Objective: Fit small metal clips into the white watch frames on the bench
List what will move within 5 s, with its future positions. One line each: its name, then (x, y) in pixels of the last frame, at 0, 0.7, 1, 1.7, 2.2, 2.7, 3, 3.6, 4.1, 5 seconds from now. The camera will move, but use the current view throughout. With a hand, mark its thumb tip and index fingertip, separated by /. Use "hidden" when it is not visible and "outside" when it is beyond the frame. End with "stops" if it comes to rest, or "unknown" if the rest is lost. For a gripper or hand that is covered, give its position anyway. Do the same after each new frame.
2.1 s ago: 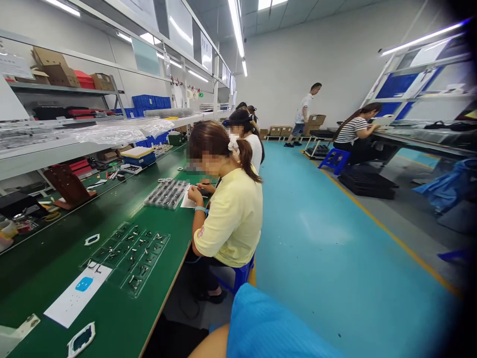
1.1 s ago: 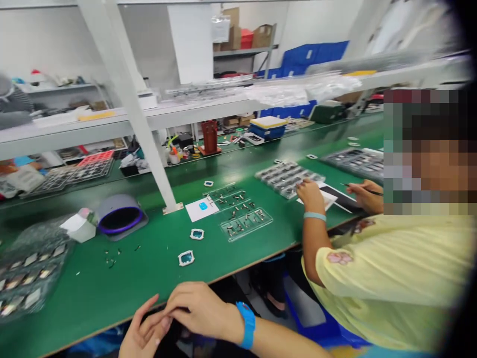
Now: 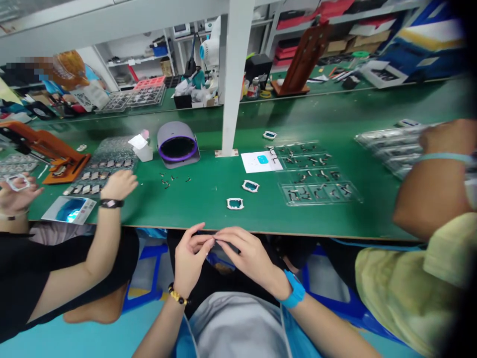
white watch frame with blue film: (269, 135) (269, 135) (269, 135) (269, 135) (269, 135) (269, 135) (269, 135) (269, 135) (269, 135) (243, 136)
left hand: (214, 240)/(204, 225) (222, 252)/(212, 225) (218, 243)/(211, 220) (205, 236)/(203, 218) (194, 219)/(192, 216) (248, 160)/(248, 161) (252, 161)/(251, 162) (252, 161)/(247, 164) (253, 159)/(247, 163) (241, 158)/(243, 155)
right hand: (221, 243)/(213, 239) (226, 239)/(221, 237) (230, 231)/(224, 229) (221, 218)/(217, 218) (260, 157)/(256, 155) (265, 153)/(259, 153) (259, 154)/(252, 152) (255, 160)/(249, 156) (259, 156)/(253, 153) (247, 138)/(247, 135)

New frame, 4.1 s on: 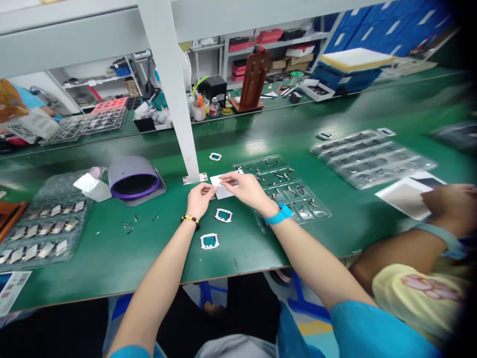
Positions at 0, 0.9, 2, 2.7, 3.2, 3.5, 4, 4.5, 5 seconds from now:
white watch frame with blue film: (215, 156) (208, 156) (148, 247) (148, 241) (201, 245) stops
left hand: (219, 187)/(215, 190) (208, 186)/(210, 182) (149, 262)/(151, 241) (160, 258)/(163, 246) (201, 251)/(208, 236) (211, 197)/(211, 189) (227, 198)/(228, 199) (223, 197)/(224, 198) (205, 240)/(210, 217)
right hand: (224, 183)/(218, 180) (211, 163)/(211, 159) (152, 256)/(151, 247) (234, 214)/(234, 210) (249, 179)/(247, 183) (252, 177)/(250, 181) (230, 202)/(226, 200) (227, 203)/(221, 196) (226, 200)/(225, 202)

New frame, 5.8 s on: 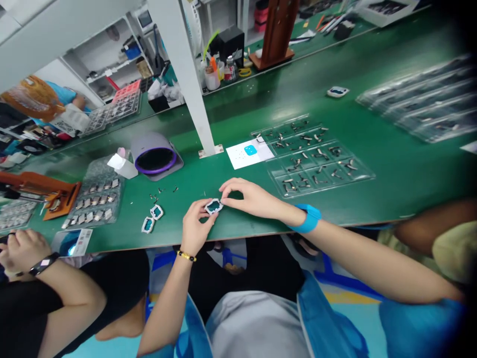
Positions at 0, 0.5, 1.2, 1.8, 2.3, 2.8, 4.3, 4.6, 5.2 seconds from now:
white watch frame with blue film: (213, 207) (203, 203) stops
left hand: (217, 212)/(213, 201) (212, 210)/(199, 203) (212, 210)/(201, 203) stops
right hand: (222, 201)/(223, 201) (205, 207)/(204, 210) (207, 207)/(205, 210) stops

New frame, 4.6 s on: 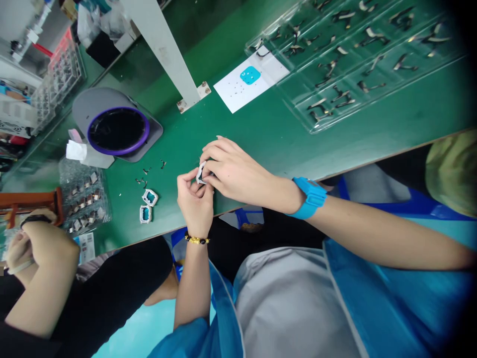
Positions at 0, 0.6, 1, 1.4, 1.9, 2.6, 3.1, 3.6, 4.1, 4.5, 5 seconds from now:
white watch frame with blue film: (201, 174) (202, 174) (201, 173) (202, 176) (200, 177) (220, 233) (223, 241) (218, 239) (209, 227) (213, 235) (216, 236)
left hand: (215, 179)/(199, 174) (215, 179)/(198, 175) (216, 179)/(199, 174) (214, 183)/(200, 175) (212, 182)/(195, 174) (235, 240)/(205, 211) (244, 252)/(211, 219) (238, 249)/(206, 218) (198, 231)/(210, 204) (213, 248)/(206, 208) (217, 250)/(208, 211)
right hand: (206, 173)/(203, 179) (206, 175)/(203, 181) (210, 175)/(205, 180) (207, 178)/(206, 184) (212, 183)/(198, 176) (218, 234)/(216, 233) (224, 228)/(209, 241) (218, 226)/(210, 239) (231, 244)/(206, 245) (226, 249)/(214, 236) (231, 246)/(218, 239)

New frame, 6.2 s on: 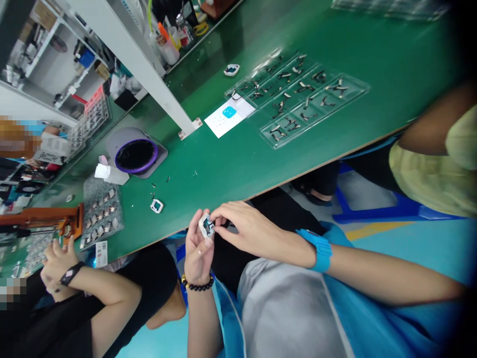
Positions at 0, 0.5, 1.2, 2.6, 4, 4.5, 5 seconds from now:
white watch frame with blue film: (206, 227) (205, 228) (205, 237) (210, 249) (217, 236) (217, 223) (234, 240)
left hand: (209, 238)/(199, 212) (209, 241)/(197, 214) (208, 252)/(197, 217) (215, 272)/(208, 233) (215, 247)/(218, 228) (215, 225)/(221, 221) (248, 246)/(220, 218)
right hand: (218, 227)/(213, 225) (215, 230)/(209, 225) (217, 238)/(207, 238) (218, 253)/(218, 258) (220, 243)/(220, 248) (221, 241)/(221, 236) (248, 232)/(233, 238)

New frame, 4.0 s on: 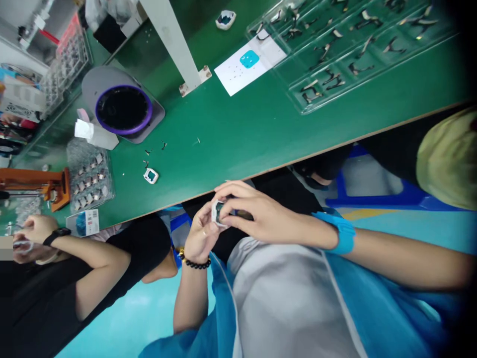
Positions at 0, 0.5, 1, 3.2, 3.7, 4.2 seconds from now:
white watch frame with blue film: (219, 212) (223, 198) (244, 218) (240, 217) (241, 217) (241, 213)
left hand: (217, 224)/(220, 203) (223, 199)/(226, 195) (259, 226)/(230, 191) (252, 214)/(229, 209) (252, 215)/(229, 208) (251, 213)/(229, 200)
right hand: (222, 219)/(222, 225) (228, 218)/(226, 212) (266, 210)/(242, 216) unknown

